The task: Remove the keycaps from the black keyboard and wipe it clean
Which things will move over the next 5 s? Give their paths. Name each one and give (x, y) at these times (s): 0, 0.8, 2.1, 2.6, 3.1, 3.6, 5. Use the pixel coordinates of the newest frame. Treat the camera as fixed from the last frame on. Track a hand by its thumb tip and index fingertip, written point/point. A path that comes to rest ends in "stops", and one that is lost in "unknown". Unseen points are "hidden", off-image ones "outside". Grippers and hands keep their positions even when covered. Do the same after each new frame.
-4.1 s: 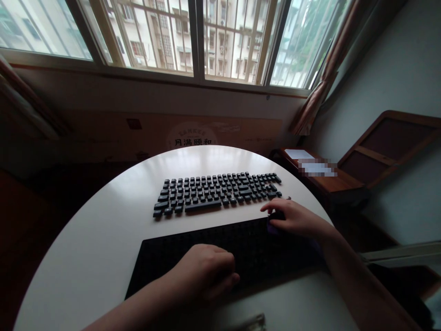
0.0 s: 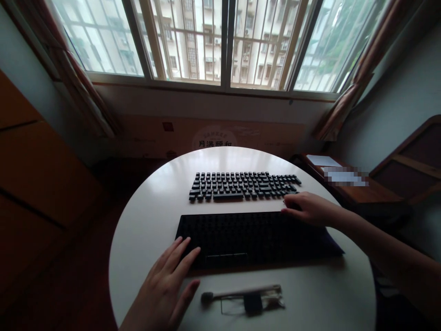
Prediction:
purple cleaning cloth: (324, 236) (316, 236) (244, 226) (281, 220) (278, 222) (250, 220) (251, 219)
left hand: (194, 279)/(198, 248) (200, 282)/(201, 248) (203, 285)/(200, 251) (201, 280)/(200, 249) (200, 281)/(200, 249) (199, 279)/(200, 249) (195, 276)/(200, 249)
right hand: (285, 212)/(291, 212) (278, 216)/(277, 216) (225, 218)/(225, 218) (289, 212)/(289, 214) (266, 217)/(267, 216) (246, 219)/(231, 212) (243, 218)/(241, 216)

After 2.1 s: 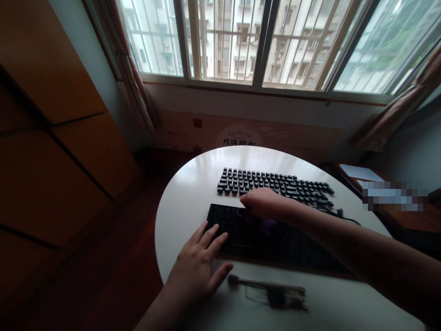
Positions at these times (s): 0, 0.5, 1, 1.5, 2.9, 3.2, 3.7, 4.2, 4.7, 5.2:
purple cleaning cloth: (269, 222) (307, 224) (306, 224) (275, 217) (276, 217) (281, 216) (298, 221) (375, 247) (350, 228) (288, 211)
left hand: (229, 264)/(227, 235) (227, 260)/(227, 233) (225, 260)/(226, 233) (225, 259)/(227, 234) (222, 255)/(227, 233) (221, 256)/(226, 233) (221, 256)/(227, 233) (220, 258)/(226, 232) (229, 227)/(234, 216) (287, 252)/(284, 253)
right hand: (251, 210)/(250, 211) (318, 217)/(317, 219) (294, 216)/(294, 216) (271, 215)/(256, 206) (268, 214)/(264, 213) (266, 213)/(267, 210) (296, 216)/(289, 217) (407, 228)/(392, 237) (337, 217)/(331, 218) (284, 208)/(276, 201)

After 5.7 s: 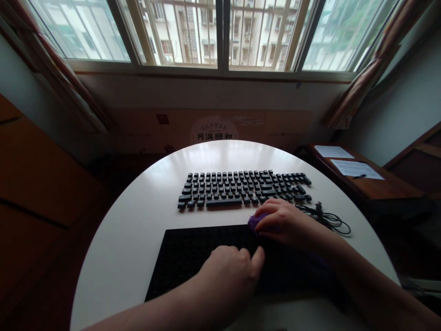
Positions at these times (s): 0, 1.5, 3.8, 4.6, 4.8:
purple cleaning cloth: (260, 225) (316, 268) (314, 266) (325, 221) (298, 228)
left hand: (249, 275)/(260, 253) (254, 274)/(258, 258) (257, 278)/(259, 259) (255, 278)/(258, 262) (256, 277)/(258, 262)
right hand: (262, 233)/(257, 232) (258, 233)/(256, 237) (271, 236)/(263, 241) (333, 192)/(331, 189) (297, 218)/(294, 217)

